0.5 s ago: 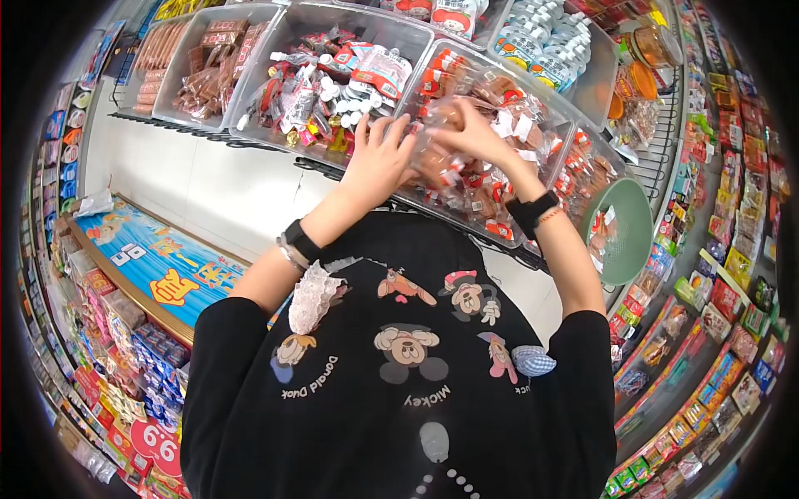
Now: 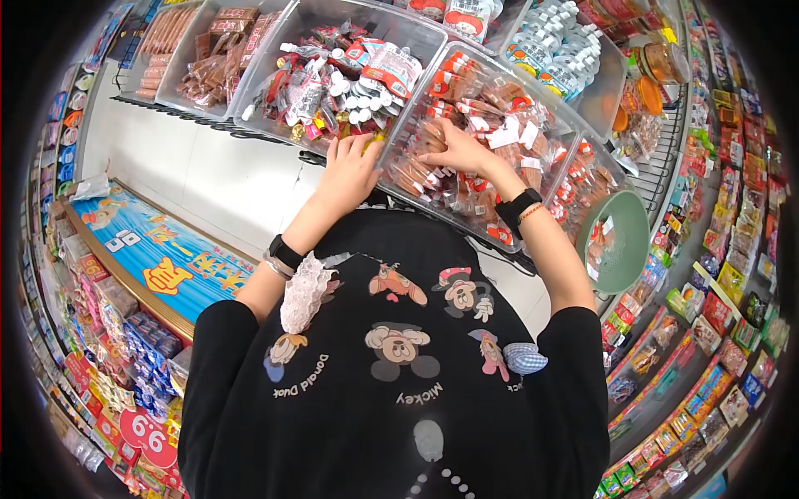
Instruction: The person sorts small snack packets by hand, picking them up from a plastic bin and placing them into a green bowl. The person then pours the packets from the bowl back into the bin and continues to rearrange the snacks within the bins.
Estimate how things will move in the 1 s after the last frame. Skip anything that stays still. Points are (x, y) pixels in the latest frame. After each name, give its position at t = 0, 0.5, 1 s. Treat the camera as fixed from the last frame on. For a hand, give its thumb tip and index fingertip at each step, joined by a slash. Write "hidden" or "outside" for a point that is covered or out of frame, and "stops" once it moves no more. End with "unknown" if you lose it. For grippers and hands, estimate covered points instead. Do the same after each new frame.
left hand: (376, 171)/(381, 142) (363, 167)/(363, 141) (378, 153)/(384, 127)
right hand: (424, 158)/(434, 120) (454, 179)/(437, 119) (447, 157)/(424, 115)

